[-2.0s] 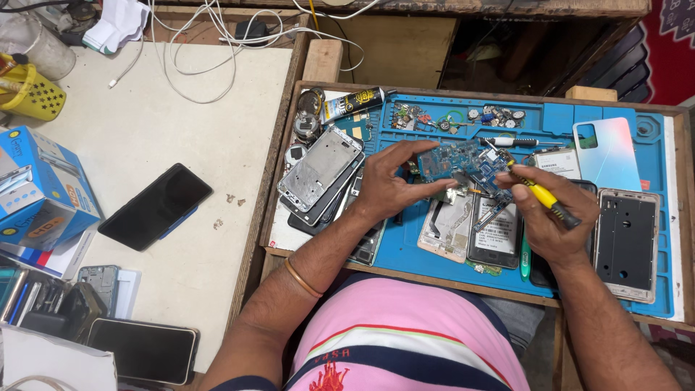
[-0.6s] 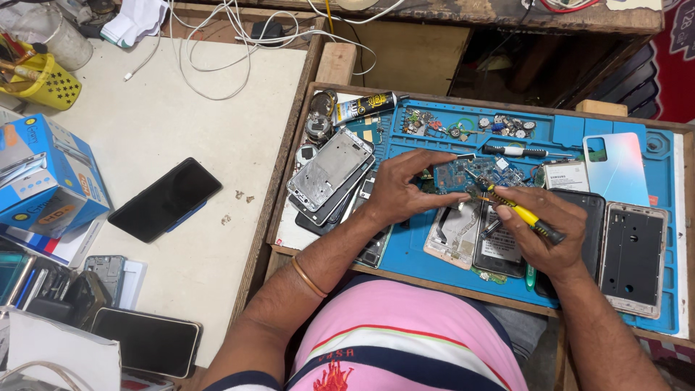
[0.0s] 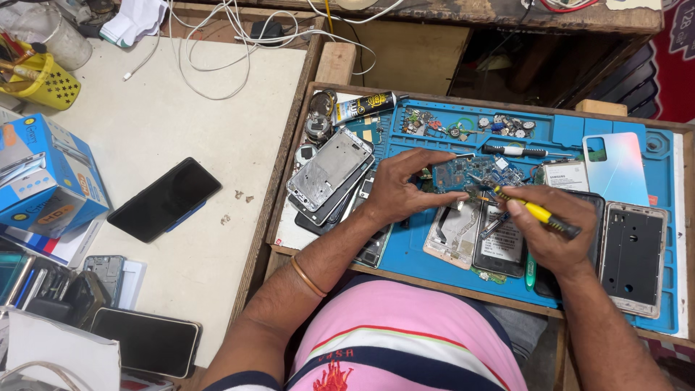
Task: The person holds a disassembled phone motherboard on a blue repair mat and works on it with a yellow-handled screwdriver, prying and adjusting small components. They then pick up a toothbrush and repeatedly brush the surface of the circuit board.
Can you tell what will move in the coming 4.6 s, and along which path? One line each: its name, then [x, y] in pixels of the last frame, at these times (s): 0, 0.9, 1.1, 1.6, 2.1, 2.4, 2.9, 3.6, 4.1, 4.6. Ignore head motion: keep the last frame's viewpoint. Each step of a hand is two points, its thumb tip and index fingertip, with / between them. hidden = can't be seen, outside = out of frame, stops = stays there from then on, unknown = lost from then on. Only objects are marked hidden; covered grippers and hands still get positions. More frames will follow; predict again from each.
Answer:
yellow-handled screwdriver: [534, 211] [558, 200] [553, 203] [550, 200] [543, 203] [549, 203] [538, 207] stops
right hand: [513, 204]/[509, 191] [536, 188]/[532, 181] [531, 193]/[528, 182] [530, 192]/[524, 179] [525, 198]/[520, 183] [529, 196]/[524, 181] [517, 199]/[516, 185] stops

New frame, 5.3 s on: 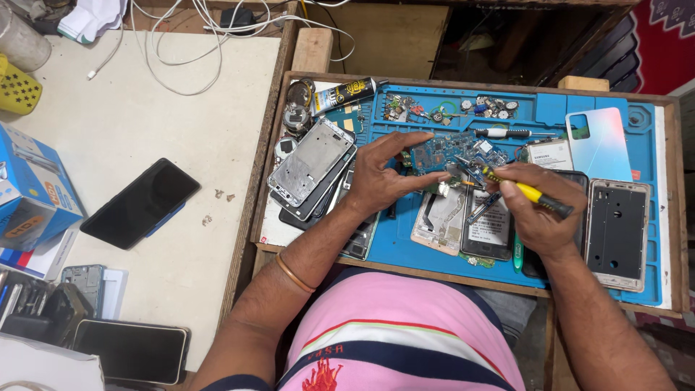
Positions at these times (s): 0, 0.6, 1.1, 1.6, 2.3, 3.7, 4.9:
blue phone motherboard: [444, 152] [441, 154] [444, 159] [446, 160] [446, 161] [453, 181] [455, 178]
yellow-handled screwdriver: [526, 191] [506, 189] [512, 195] [517, 192] [519, 192] [510, 182] [514, 186]
left hand: [440, 180]/[429, 136] [442, 182]/[428, 141] [443, 188]/[433, 143] [443, 189]/[433, 144] [444, 188]/[434, 145] [443, 208]/[443, 160] [441, 204]/[443, 159]
right hand: [508, 184]/[501, 172] [490, 188]/[493, 169] [492, 193]/[490, 177] [498, 188]/[493, 173] [498, 187]/[494, 176] [469, 214]/[484, 170] [470, 212]/[488, 172]

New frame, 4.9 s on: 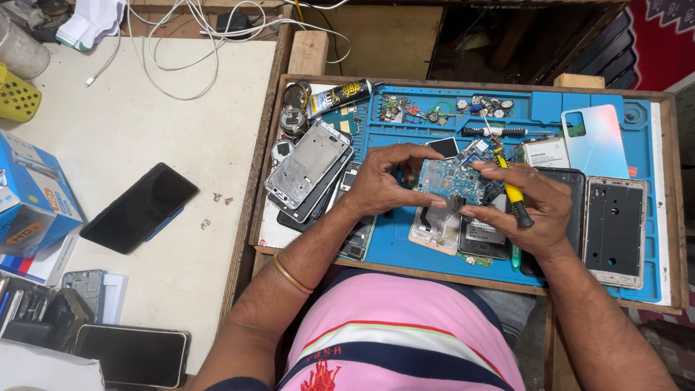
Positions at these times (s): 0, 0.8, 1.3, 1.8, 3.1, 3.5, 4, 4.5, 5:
blue phone motherboard: [452, 179] [452, 180] [459, 170] [469, 163] [461, 169] [442, 185] stops
yellow-handled screwdriver: [510, 187] [510, 185] [519, 184] [526, 179] [514, 186] [496, 195] [490, 198] stops
left hand: [438, 206]/[439, 161] [438, 206]/[440, 161] [437, 193]/[438, 141] [420, 159]/[427, 133] [426, 170]/[429, 140] stops
right hand: [467, 213]/[484, 173] [468, 215]/[484, 170] [472, 204]/[494, 164] [476, 195]/[502, 158] [466, 203]/[490, 165] [457, 216]/[471, 181] [455, 220]/[466, 186] stops

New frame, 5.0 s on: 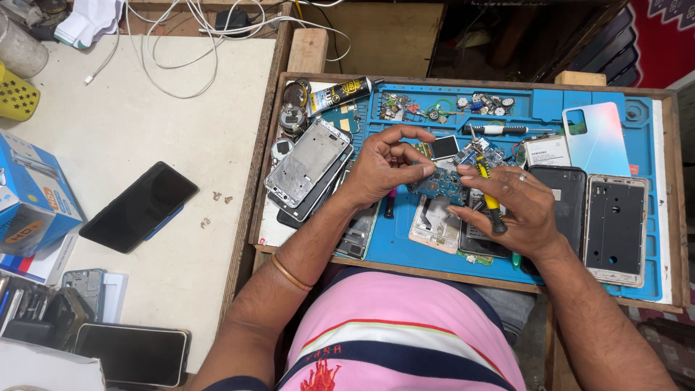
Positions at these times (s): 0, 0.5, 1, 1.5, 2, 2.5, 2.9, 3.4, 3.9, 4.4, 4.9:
blue phone motherboard: [441, 185] [441, 185] [442, 180] [441, 180] [447, 173] [453, 170] [449, 174] [447, 179] [451, 173] [444, 171] [441, 174]
yellow-handled screwdriver: [490, 195] [490, 195] [492, 191] [491, 191] [500, 187] [509, 179] [506, 183] [503, 185] [509, 182] [499, 191] [492, 198]
left hand: [427, 171]/[431, 139] [428, 170]/[429, 141] [429, 167]/[430, 140] [429, 167]/[431, 141] [433, 175]/[438, 141] [436, 193]/[444, 145] [438, 203]/[446, 155] [436, 205]/[442, 162] [437, 201]/[443, 156] [437, 189]/[445, 138] [438, 195]/[447, 151]
right hand: [454, 215]/[466, 181] [454, 216]/[466, 182] [455, 213]/[468, 179] [454, 212]/[467, 179] [459, 207]/[475, 171] [466, 202]/[485, 162] [466, 208]/[481, 169] [464, 211]/[478, 169] [466, 206]/[483, 164] [457, 204]/[476, 172] [452, 208]/[471, 178]

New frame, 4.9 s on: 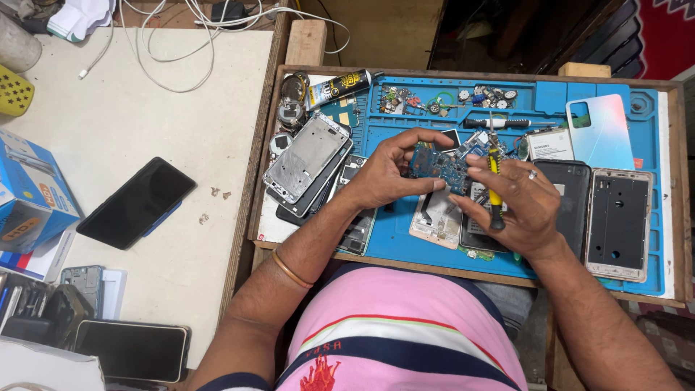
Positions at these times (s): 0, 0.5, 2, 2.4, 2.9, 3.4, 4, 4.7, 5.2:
blue phone motherboard: [443, 167] [444, 169] [463, 184] [462, 170] [458, 169] stops
yellow-handled screwdriver: [495, 191] [505, 177] [510, 167] [525, 158] [521, 161] [518, 164] [518, 173] [524, 167] [514, 167]
left hand: [440, 188]/[449, 144] [435, 192]/[446, 153] [442, 205]/[458, 159] [439, 192]/[453, 149] [443, 180]/[448, 149] [437, 157]/[441, 150] [435, 155]/[440, 153] [429, 148]/[435, 145] [430, 153]/[428, 152]
right hand: [454, 201]/[473, 171] [461, 200]/[480, 159] [481, 170]/[481, 155] [495, 161]/[501, 140] [488, 171]/[494, 147] [486, 172]/[494, 149] [492, 167]/[491, 165] [497, 161]/[496, 160] [492, 166]/[489, 159]

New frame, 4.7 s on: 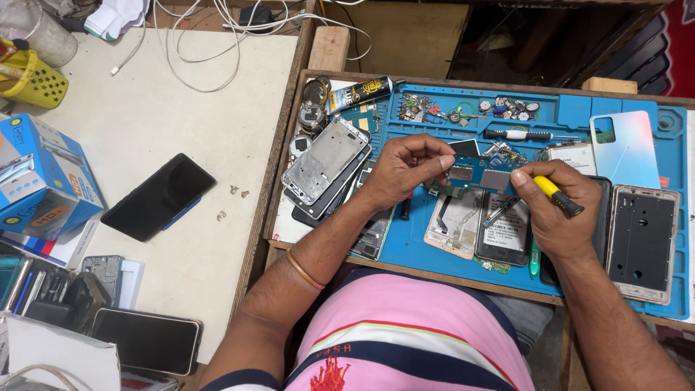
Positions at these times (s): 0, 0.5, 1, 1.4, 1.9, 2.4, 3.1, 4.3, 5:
blue phone motherboard: [479, 177] [476, 179] [477, 187] [474, 185] [472, 179] [473, 180] [462, 190] [478, 166] [478, 174]
yellow-handled screwdriver: [545, 185] [535, 184] [536, 187] [534, 187] [531, 184] [536, 183] [520, 191] [542, 175] [539, 180]
left hand: [449, 160]/[454, 158] [450, 165]/[447, 164] [455, 173]/[452, 171] [454, 169]/[451, 169] [447, 165]/[444, 166] [446, 165]/[443, 165] [451, 168]/[451, 165] [454, 193]/[461, 163] [456, 198]/[459, 172]
right hand: [517, 176]/[517, 176] [512, 182]/[510, 174] [510, 185]/[510, 178] [510, 186]/[507, 180] [509, 186]/[508, 175] [508, 186]/[511, 174] [493, 199]/[495, 189] [509, 184]/[526, 158] [513, 184]/[516, 174]

